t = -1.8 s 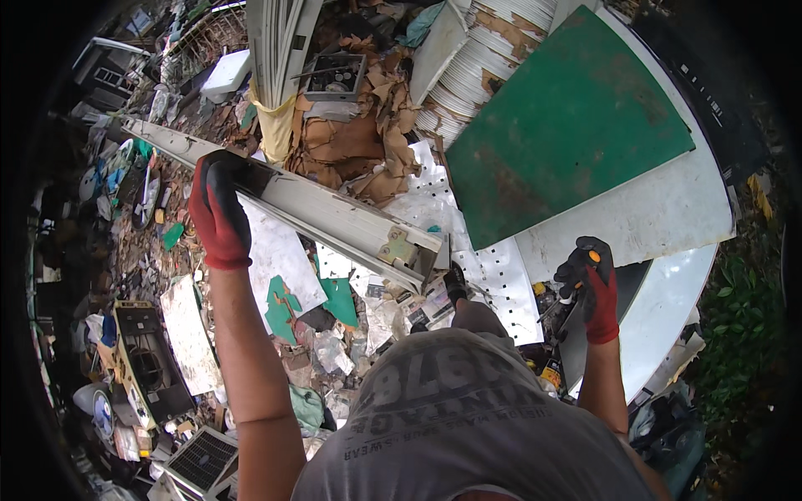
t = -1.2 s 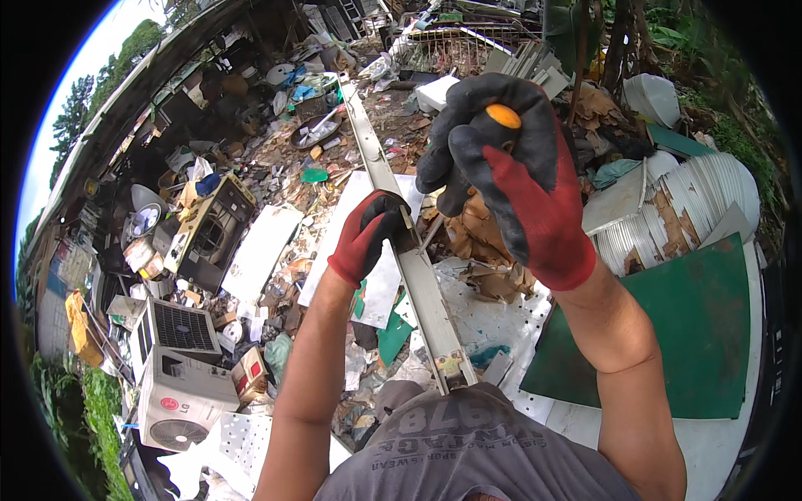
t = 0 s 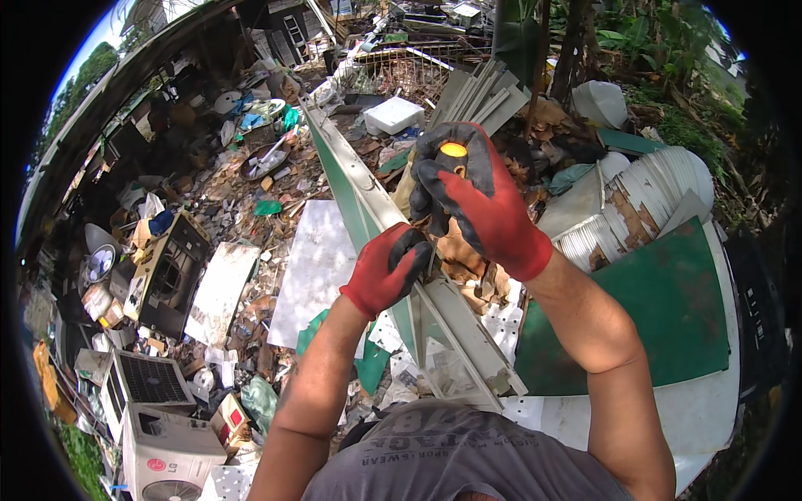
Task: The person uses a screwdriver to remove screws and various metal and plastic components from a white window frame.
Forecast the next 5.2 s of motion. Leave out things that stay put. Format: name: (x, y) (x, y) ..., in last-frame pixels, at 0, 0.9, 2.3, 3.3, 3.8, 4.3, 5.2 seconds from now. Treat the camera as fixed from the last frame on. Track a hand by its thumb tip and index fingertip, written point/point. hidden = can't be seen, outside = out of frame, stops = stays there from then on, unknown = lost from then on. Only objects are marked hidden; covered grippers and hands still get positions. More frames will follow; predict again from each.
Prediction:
white window frame with green panel: (395, 269) (408, 264) (410, 262) (408, 266) (403, 271) stops
black and orange screwdriver: (445, 200) (462, 185) (455, 191) (460, 223) (448, 219) (461, 214) (465, 212)
left hand: (421, 253)/(421, 245) (439, 248)/(433, 245) (439, 257)/(439, 237) (434, 265)/(440, 249) (443, 267)/(441, 251) (444, 261)/(441, 245) (439, 265)/(442, 239)
right hand: (435, 178)/(428, 144) (455, 163)/(450, 133) (434, 173)/(438, 143) (478, 151)/(450, 171) (463, 222)/(437, 182) (474, 193)/(448, 162) (494, 193)/(463, 164)

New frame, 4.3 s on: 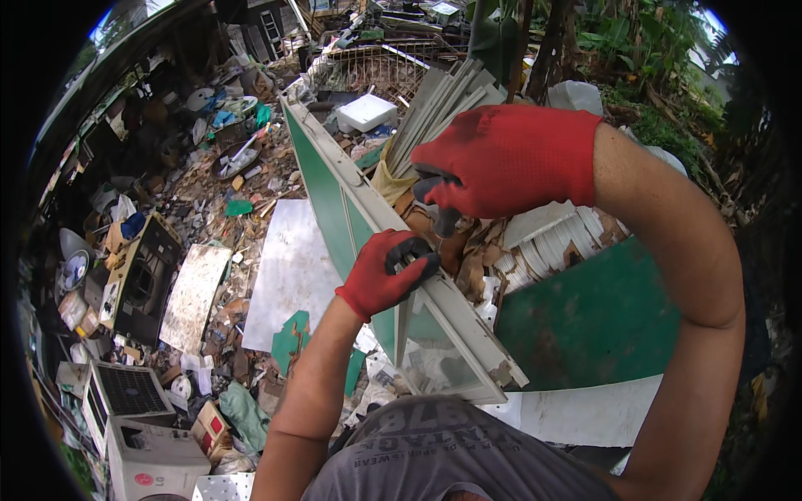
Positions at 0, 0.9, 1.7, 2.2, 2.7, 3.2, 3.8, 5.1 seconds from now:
white window frame with green panel: (382, 273) (381, 278) (383, 273) (385, 271) (381, 275) (379, 278) (380, 273) (364, 265)
black and orange screwdriver: (446, 218) (450, 217) (449, 207) (442, 213) (433, 220) (435, 215) (429, 224) (420, 213)
left hand: (426, 264)/(423, 248) (421, 269)/(423, 241) (417, 266)/(422, 238) (419, 265)/(423, 238) (417, 266)/(420, 245) (417, 291)/(414, 256) (416, 286)/(418, 251) (422, 286)/(419, 261)
right hand: (460, 197)/(433, 164) (480, 198)/(448, 167) (473, 175)/(443, 152) (451, 201)/(415, 165) (443, 209)/(411, 190) (461, 187)/(429, 153) (433, 238)/(391, 191) (426, 223)/(409, 149)

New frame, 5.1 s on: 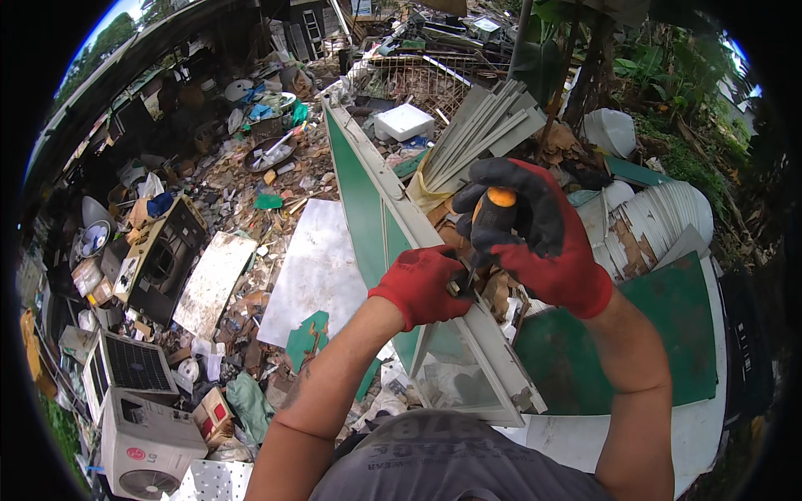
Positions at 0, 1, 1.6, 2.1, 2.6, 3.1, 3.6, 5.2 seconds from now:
white window frame with green panel: (407, 276) (435, 279) (425, 272) (430, 282) (423, 276) (430, 274) (426, 275) (399, 260)
black and orange screwdriver: (489, 235) (506, 336) (501, 337) (507, 338) (518, 314) (547, 222) (495, 221) (473, 210)
left hand: (462, 302)/(461, 277) (467, 286)/(458, 275) (412, 229)/(409, 225) (448, 237)/(460, 227) (458, 259)/(451, 258) (436, 267)/(454, 261) (431, 270)/(448, 262) (460, 270)/(463, 239)
right hand: (493, 246)/(484, 173) (492, 366)/(499, 315) (488, 363)/(493, 317) (493, 361)/(497, 318) (513, 335)/(520, 294) (552, 195)/(562, 155) (484, 203)/(492, 169) (482, 136)/(477, 179)

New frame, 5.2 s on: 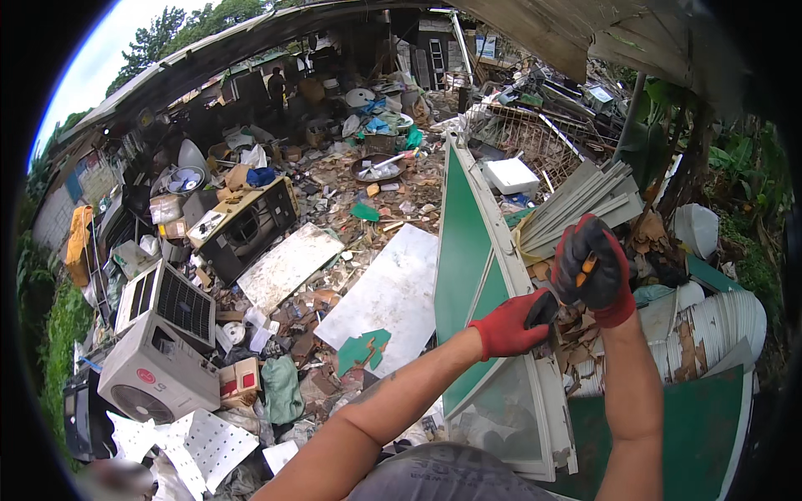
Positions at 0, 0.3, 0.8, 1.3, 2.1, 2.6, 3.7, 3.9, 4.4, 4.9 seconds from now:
white window frame with green panel: (495, 307) (483, 308) (491, 311) (491, 312) (498, 314) (502, 323) (505, 319) stops
right hand: (600, 222)/(586, 257) (590, 283)/(584, 256) (602, 290)/(586, 251) (593, 288)/(576, 253) (593, 274)/(580, 241) (580, 277)/(566, 243) (584, 285)/(569, 257) (588, 279)/(576, 251) (578, 290)/(557, 253) (573, 289)/(550, 251)

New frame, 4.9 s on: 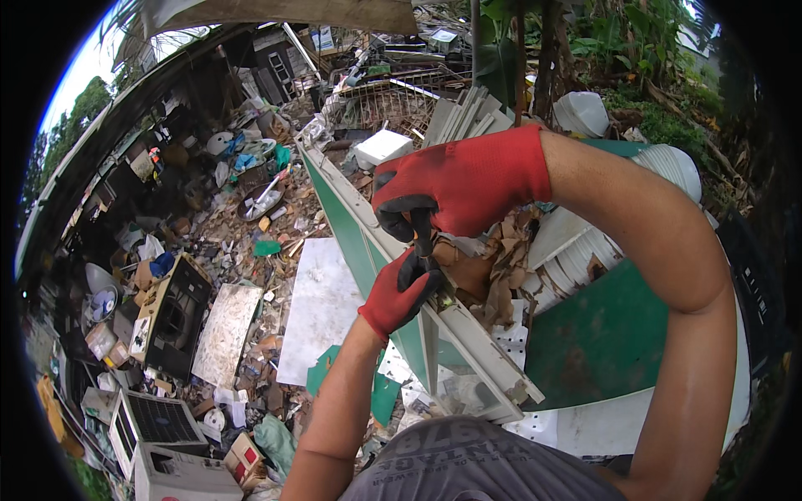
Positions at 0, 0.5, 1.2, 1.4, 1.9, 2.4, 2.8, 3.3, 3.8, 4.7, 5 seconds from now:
white window frame with green panel: (401, 288) (400, 290) (412, 292) (419, 287) (435, 278) (426, 277) (417, 275) (419, 272) (416, 269) (420, 268) (420, 277)
black and orange screwdriver: (424, 235) (418, 233) (599, 216) (545, 269) (459, 305) (453, 304) (450, 303) (454, 303) stops
left hand: (430, 275)/(431, 265) (426, 278)/(431, 267) (422, 276)/(434, 283) (416, 276)/(428, 282) (387, 252)/(404, 249) (382, 277)/(414, 277) (384, 291)/(416, 290) (402, 280)/(417, 272) (393, 253)/(396, 243) (394, 235)/(393, 228) (425, 225)/(429, 221)
right hand: (419, 236)/(384, 210) (432, 216)/(389, 210) (648, 185)/(641, 156) (534, 284)/(532, 241) (444, 322)/(452, 282) (439, 318)/(446, 280) (439, 319)/(444, 280) (441, 317)/(448, 281) (442, 318)/(450, 281) (437, 320)/(446, 281) (442, 321)/(445, 290)

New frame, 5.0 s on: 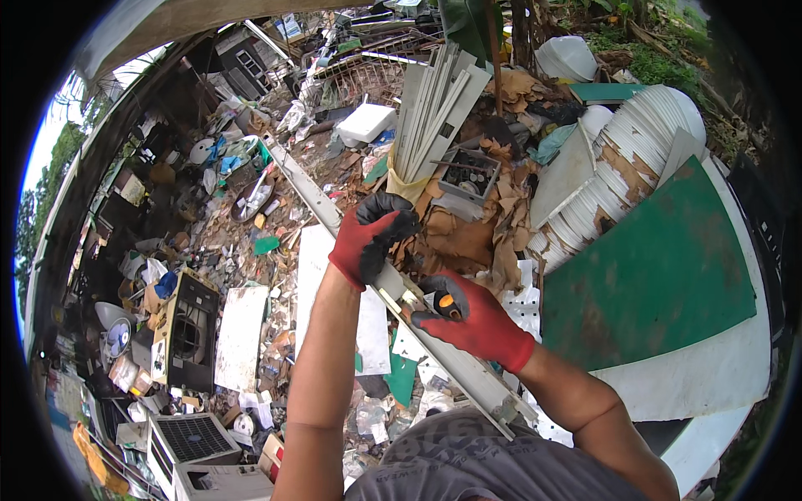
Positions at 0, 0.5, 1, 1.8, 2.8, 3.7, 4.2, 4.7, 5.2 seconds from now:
white window frame with green panel: (388, 282) (389, 289) (389, 289) (389, 289) (389, 289) (393, 299) (393, 285) (405, 279) (390, 301)
black and orange screwdriver: (442, 303) (459, 257) (459, 248) (567, 223) (530, 341) (503, 354) (497, 355) (499, 351) (507, 354)
brass-colored metal bracket: (406, 304) (406, 304) (406, 304) (406, 304) (406, 304) (389, 265) (353, 250) hidden hidden
left hand: (396, 212)/(400, 206) (416, 232)/(419, 221) (423, 236)/(430, 226) (414, 222)/(427, 218) (400, 212)/(418, 213) (356, 252)/(373, 218) (347, 302)/(285, 199) (404, 161)/(411, 148) (400, 230)/(394, 226)
right hand: (427, 320)/(428, 283) (433, 265)/(447, 216) (438, 255)/(443, 230) (529, 216)/(543, 185) (515, 345)/(498, 311) (490, 377)/(470, 330) (485, 380)/(466, 331) (484, 377)/(468, 329) (498, 368)/(483, 328)

